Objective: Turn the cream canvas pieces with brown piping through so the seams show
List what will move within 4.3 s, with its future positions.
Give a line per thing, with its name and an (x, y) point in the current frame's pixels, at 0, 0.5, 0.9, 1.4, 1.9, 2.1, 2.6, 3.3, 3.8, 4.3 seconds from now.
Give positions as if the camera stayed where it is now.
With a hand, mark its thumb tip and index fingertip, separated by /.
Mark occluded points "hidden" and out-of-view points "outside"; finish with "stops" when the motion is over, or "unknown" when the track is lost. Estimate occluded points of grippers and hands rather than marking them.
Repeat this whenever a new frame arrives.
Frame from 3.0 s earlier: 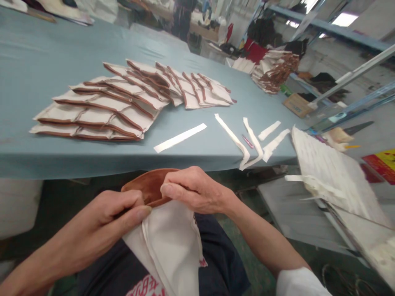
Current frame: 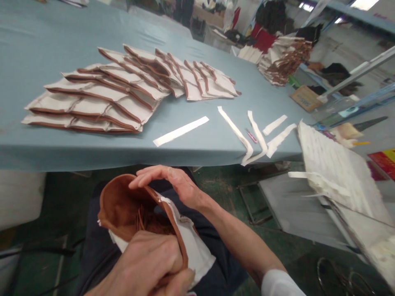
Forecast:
cream canvas pouch with brown lining: (154, 226) (165, 229) (166, 229) (177, 236) (171, 217) (162, 212) (169, 218) (168, 235) (150, 228) (146, 229)
right hand: (164, 174)/(140, 197) (181, 175)/(187, 186) (175, 204)/(185, 198) (163, 197)/(177, 193) (163, 180)/(173, 177) (166, 183)/(172, 179) (161, 189)/(178, 183) (146, 216)/(171, 202) (143, 207)/(158, 194) (139, 194)/(158, 190)

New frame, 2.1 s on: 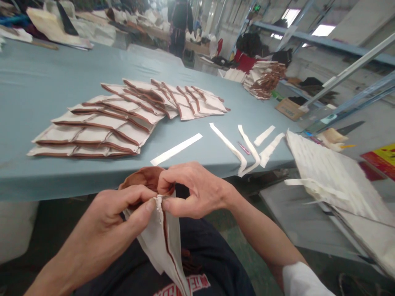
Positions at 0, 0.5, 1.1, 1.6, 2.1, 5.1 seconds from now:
cream canvas pouch with brown lining: (160, 234) (167, 240) (166, 258) (149, 252) (145, 254) (146, 254)
left hand: (155, 201)/(156, 219) (158, 205)/(156, 226) (146, 236)/(135, 256) (139, 220)/(141, 237) (142, 206)/(135, 231) (127, 233)/(129, 225)
right hand: (164, 205)/(169, 201) (159, 212)/(174, 204) (145, 240)/(168, 223) (142, 231)/(156, 216) (138, 218)/(156, 212) (125, 243)/(150, 234)

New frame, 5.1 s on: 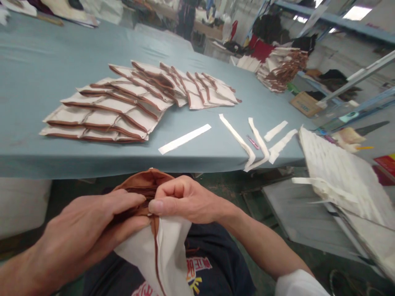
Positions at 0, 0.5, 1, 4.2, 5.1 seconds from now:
cream canvas pouch with brown lining: (157, 237) (151, 241) (160, 231) (141, 183) (151, 189)
left hand: (137, 215)/(139, 209) (134, 213)/(117, 234) (151, 190)/(151, 201) (143, 182)/(144, 185) (152, 170)/(151, 170)
right hand: (141, 225)/(162, 218) (139, 231)/(159, 230) (141, 224)/(165, 223) (163, 176)/(166, 178) (167, 147)/(167, 152)

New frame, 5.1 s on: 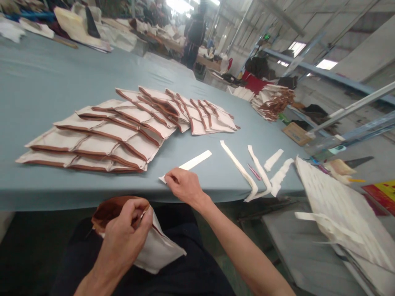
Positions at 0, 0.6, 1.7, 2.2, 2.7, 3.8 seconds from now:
cream canvas pouch with brown lining: (145, 238) (160, 219) (164, 219) stops
white fabric strip: (188, 165) (189, 165) (183, 163) (200, 148) hidden (165, 230)
left hand: (149, 209)/(147, 207) (163, 178)/(158, 183) (159, 193)/(163, 178) (156, 190)/(159, 178) (157, 190)/(156, 178) unknown
right hand: (167, 177)/(167, 182) (170, 176)/(169, 176) (181, 157)/(180, 158) (221, 125)/(221, 127) unknown

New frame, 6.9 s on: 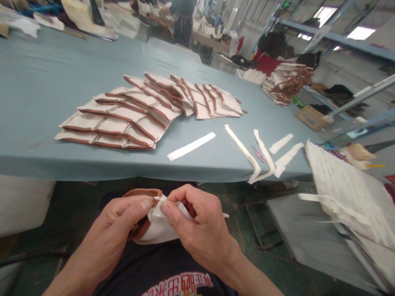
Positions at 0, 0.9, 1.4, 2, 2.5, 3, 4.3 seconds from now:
cream canvas pouch with brown lining: (154, 220) (148, 212) (145, 208) (156, 219) (145, 240) (153, 238) (168, 245)
white fabric strip: (184, 210) (176, 209) (163, 204) (172, 222) (154, 257) (149, 255) (160, 261)
left hand: (154, 199)/(153, 222) (157, 205)/(160, 207) (155, 206)/(161, 212) (158, 207)/(165, 215) (146, 217)/(149, 227) (133, 220)/(146, 222) unknown
right hand: (165, 202)/(166, 212) (165, 199)/(165, 208) (159, 200)/(171, 209) (166, 201)/(173, 211) (143, 223)/(143, 205) (134, 243)/(163, 224) (165, 239)/(171, 237)

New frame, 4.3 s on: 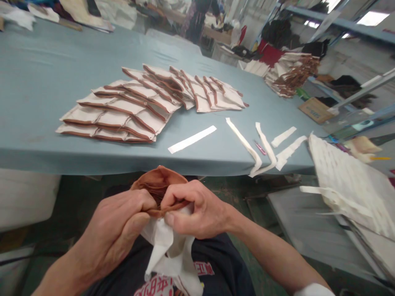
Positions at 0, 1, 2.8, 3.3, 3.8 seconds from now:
cream canvas pouch with brown lining: (168, 230) (167, 235) (129, 212) outside hidden
white fabric strip: (160, 244) (150, 240) (166, 186) (55, 151) hidden
right hand: (165, 224)/(171, 223) (164, 202)/(161, 208) (196, 180)/(195, 175) unknown

